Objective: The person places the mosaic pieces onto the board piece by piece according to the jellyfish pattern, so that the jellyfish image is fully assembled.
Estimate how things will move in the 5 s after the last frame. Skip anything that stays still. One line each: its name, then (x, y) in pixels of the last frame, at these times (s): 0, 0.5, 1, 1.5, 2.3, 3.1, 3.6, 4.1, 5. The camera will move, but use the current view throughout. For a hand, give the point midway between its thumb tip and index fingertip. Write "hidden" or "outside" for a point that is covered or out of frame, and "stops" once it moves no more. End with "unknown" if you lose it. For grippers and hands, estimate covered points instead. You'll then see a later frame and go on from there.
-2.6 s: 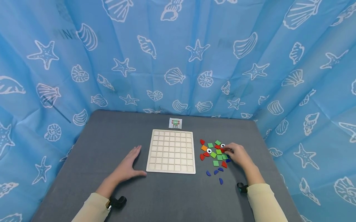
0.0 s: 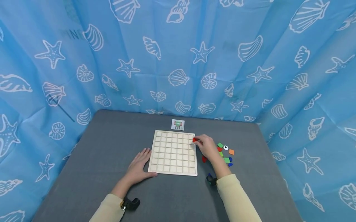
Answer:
red quarter-circle tile: (195, 140) (188, 140) stops
green square tile: (213, 147) (213, 147) (213, 147) (213, 147) (213, 147) (213, 147) (212, 146) (208, 142) (191, 139)
right hand: (197, 140) (190, 141) (188, 142) (190, 141) (209, 143) (216, 148) (214, 148) (211, 144) (193, 140)

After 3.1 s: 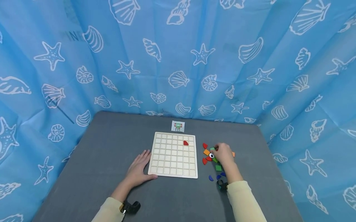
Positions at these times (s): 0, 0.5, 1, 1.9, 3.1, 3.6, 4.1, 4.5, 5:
green square tile: (212, 149) (212, 148) (209, 144) (191, 141) (180, 141) stops
right hand: (216, 150) (215, 150) (212, 145) (193, 142) (182, 142) (189, 145) (201, 151) (217, 155) (219, 161)

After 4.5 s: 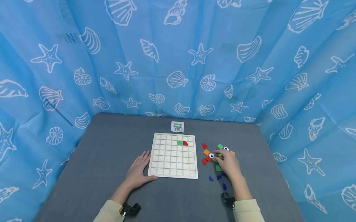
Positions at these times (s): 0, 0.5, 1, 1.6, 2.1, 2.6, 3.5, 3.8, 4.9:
lime green square tile: (215, 159) (216, 159) (217, 156) (206, 147) (195, 144) (184, 142) (175, 142) stops
right hand: (217, 156) (219, 161) (220, 157) (209, 149) (198, 145) (187, 143) (178, 144) (176, 144) (194, 148)

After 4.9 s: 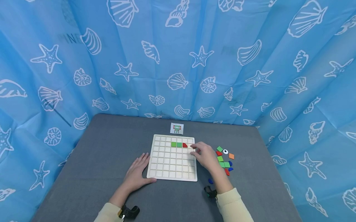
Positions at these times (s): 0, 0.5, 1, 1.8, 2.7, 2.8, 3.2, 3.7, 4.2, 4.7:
green square tile: (227, 164) (227, 163) (226, 162) (229, 158) (205, 149) (203, 148) (196, 146) (185, 143) (175, 142) (169, 143)
right hand: (194, 150) (212, 154) (226, 161) (231, 158) (207, 150) (206, 149) (198, 147) (187, 144) (176, 143) (170, 144)

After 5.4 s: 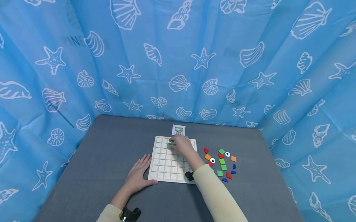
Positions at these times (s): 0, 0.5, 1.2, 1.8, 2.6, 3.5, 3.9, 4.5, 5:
red quarter-circle tile: (206, 150) (206, 150) (206, 150) (206, 151) (204, 148) (189, 145) (181, 143) (173, 142) (168, 143)
right hand: (172, 144) (183, 144) (206, 146) (211, 150) (208, 149) (193, 146) (185, 144) (177, 143) (172, 144)

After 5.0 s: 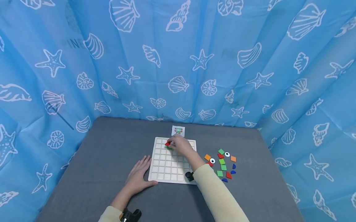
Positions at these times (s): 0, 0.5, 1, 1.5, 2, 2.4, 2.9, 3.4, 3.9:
orange square tile: (207, 157) (207, 157) (207, 157) (207, 157) (207, 157) (208, 157) (208, 157) (206, 156) (199, 151)
right hand: (171, 145) (168, 146) (166, 147) (173, 145) (185, 149) (199, 151) (213, 158) (210, 157) (202, 153)

